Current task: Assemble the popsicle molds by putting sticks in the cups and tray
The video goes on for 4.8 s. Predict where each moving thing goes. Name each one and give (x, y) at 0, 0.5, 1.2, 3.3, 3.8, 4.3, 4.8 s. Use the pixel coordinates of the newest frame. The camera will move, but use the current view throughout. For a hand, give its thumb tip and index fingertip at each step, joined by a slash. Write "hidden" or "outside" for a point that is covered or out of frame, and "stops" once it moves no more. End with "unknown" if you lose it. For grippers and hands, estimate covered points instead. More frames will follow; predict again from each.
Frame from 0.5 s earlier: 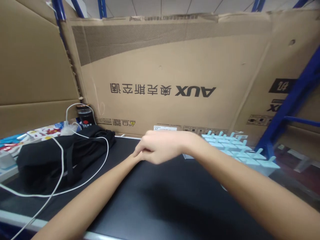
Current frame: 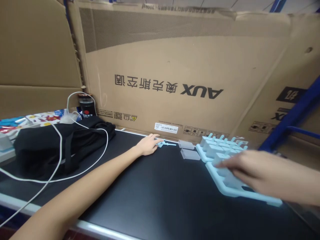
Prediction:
translucent popsicle cup: (268, 176) (268, 176) (268, 176) hidden (290, 177) (195, 132) (167, 134)
light blue popsicle stick: (273, 168) (273, 168) (273, 168) hidden (302, 169) (193, 125) (160, 138)
light blue popsicle stick: (162, 142) (162, 142) (157, 136) (161, 140) (161, 140) (161, 140) hidden
left hand: (158, 145)/(164, 140) (160, 146)/(161, 145) (152, 138)/(153, 139) (159, 144)/(159, 139) (158, 146)/(158, 143) (158, 144)/(157, 140) (156, 143)/(154, 138)

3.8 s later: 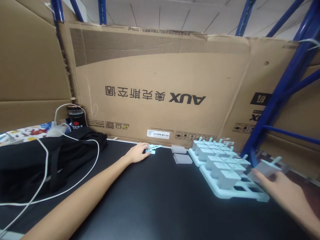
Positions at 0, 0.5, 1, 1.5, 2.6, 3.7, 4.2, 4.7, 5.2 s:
translucent popsicle cup: (265, 172) (182, 137) (158, 140) (167, 139) (178, 155) (180, 155) stops
translucent popsicle cup: (228, 180) hidden hidden hidden hidden (229, 180) (234, 175) (161, 145) (158, 141)
light blue popsicle stick: (273, 163) (180, 130) (152, 145) (151, 146) (151, 146) hidden hidden hidden hidden
light blue popsicle stick: hidden hidden hidden hidden hidden (231, 173) (238, 167) (155, 146) (153, 147)
right hand: (253, 168)/(262, 175) (179, 140)/(179, 141) (155, 144)/(160, 138) (167, 148)/(166, 140) (186, 166)/(181, 159) (225, 182)/(237, 187) (224, 177)/(237, 187) (159, 149)/(163, 141) (154, 144)/(161, 136)

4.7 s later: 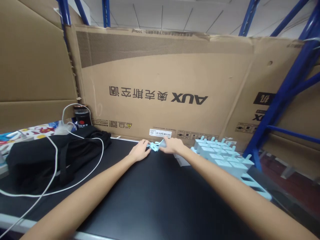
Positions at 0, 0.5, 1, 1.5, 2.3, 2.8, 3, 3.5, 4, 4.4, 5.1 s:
translucent popsicle cup: (163, 144) (160, 140) (179, 143) (171, 139) (177, 144) (180, 146) (180, 146) (180, 146) (180, 146) (180, 146) hidden
translucent popsicle cup: hidden hidden hidden hidden hidden (235, 169) (235, 169) (236, 171) (238, 171) (237, 172) (175, 142)
light blue popsicle stick: hidden hidden hidden hidden hidden (235, 163) (235, 163) (237, 165) (239, 165) (238, 164) (171, 140)
left hand: (151, 149)/(150, 145) (150, 149)/(150, 145) (152, 150)/(155, 143) (151, 145)/(153, 137) (147, 152)/(151, 148) (150, 151)/(154, 149) (151, 151)/(156, 148) (161, 154)/(166, 149) (163, 152)/(163, 148) (157, 150)/(156, 145) (145, 149)/(146, 146)
right hand: (161, 148)/(165, 140) (156, 143)/(163, 135) (177, 148)/(178, 140) (171, 145)/(169, 137) (178, 147)/(175, 142) (232, 167)/(243, 162) (230, 170)/(244, 166) (226, 172)/(240, 179) (227, 172)/(240, 177) (227, 172)/(239, 176) (172, 145)/(177, 138)

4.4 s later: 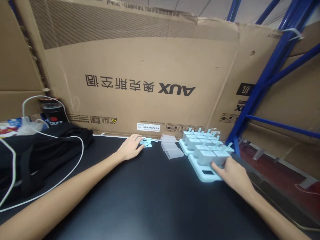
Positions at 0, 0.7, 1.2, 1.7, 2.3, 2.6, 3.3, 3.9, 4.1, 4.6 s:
translucent popsicle cup: (220, 159) (162, 135) (147, 130) (161, 132) (167, 143) (167, 143) (167, 143) (167, 143) (167, 143) hidden
translucent popsicle cup: (205, 158) (205, 158) (205, 158) (205, 158) (205, 158) (205, 158) (209, 155) (154, 130) (150, 132) (166, 137)
light blue popsicle stick: (222, 153) (158, 133) (144, 140) hidden hidden hidden hidden hidden hidden hidden
light blue popsicle stick: (207, 153) hidden hidden hidden hidden hidden (212, 148) (151, 130) (146, 140) hidden
left hand: (144, 145)/(144, 140) (131, 144)/(133, 142) (130, 143)/(132, 142) (130, 144)/(132, 141) (135, 141)/(138, 139) (155, 145)/(165, 138) (156, 143)/(169, 138) (134, 144)/(136, 137) (135, 144)/(137, 139) (134, 147)/(139, 144)
right hand: (211, 161)/(222, 163) (158, 138)/(164, 131) (144, 134)/(149, 128) (158, 138)/(159, 130) (173, 140)/(171, 134) (215, 142)/(219, 139) (202, 155)/(213, 163) (152, 136)/(156, 127) (149, 137)/(154, 129) (161, 141)/(161, 133)

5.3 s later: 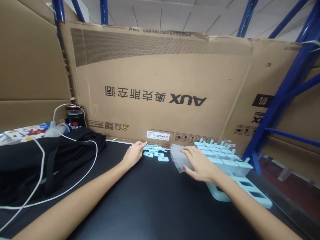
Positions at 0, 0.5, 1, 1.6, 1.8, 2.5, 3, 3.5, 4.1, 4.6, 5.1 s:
translucent popsicle cup: (242, 170) (242, 170) (242, 170) (242, 170) (242, 170) (242, 170) (245, 171) (210, 159) (171, 145) (161, 139) (128, 144)
light blue popsicle stick: (246, 162) (246, 162) (246, 162) (246, 162) (246, 162) (246, 162) (248, 162) (207, 155) (164, 146) (162, 158) (162, 158)
left hand: (143, 148)/(148, 142) (142, 151)/(147, 146) (143, 151)/(145, 148) (144, 152)/(147, 151) (144, 152)/(147, 150) (144, 152)/(147, 150) (143, 152)/(146, 150) (142, 152)/(146, 150) (144, 151)/(145, 146) (139, 144)/(141, 142) (125, 140)/(125, 140)
right hand: (185, 166)/(181, 153) (188, 172)/(187, 171) (175, 167)/(175, 164) (158, 151)/(159, 148) (154, 148)/(157, 145) (237, 170)/(247, 165) (236, 171)/(244, 175) unknown

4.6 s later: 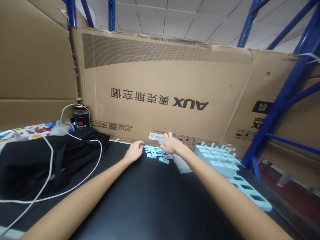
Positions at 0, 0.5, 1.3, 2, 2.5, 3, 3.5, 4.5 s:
translucent popsicle cup: (163, 141) (131, 145) (136, 145) stops
translucent popsicle cup: (230, 171) (230, 171) (230, 171) (230, 171) (233, 168) (242, 156) (165, 146) (147, 149)
light blue popsicle stick: hidden (230, 165) (230, 165) (231, 165) (236, 161) (244, 148) (161, 148) hidden
left hand: (141, 145)/(143, 143) (128, 141)/(128, 141) (133, 145)/(133, 145) (169, 167)/(171, 159) (169, 162)/(167, 158) (159, 160)/(159, 155) (147, 159)/(148, 157) (133, 143)/(133, 143)
right hand: (159, 145)/(163, 138) (133, 147)/(136, 143) (223, 171)/(230, 171) (222, 172)/(230, 173) (225, 167)/(237, 170) (227, 153)/(233, 151) (162, 151)/(166, 144) (147, 155)/(149, 144)

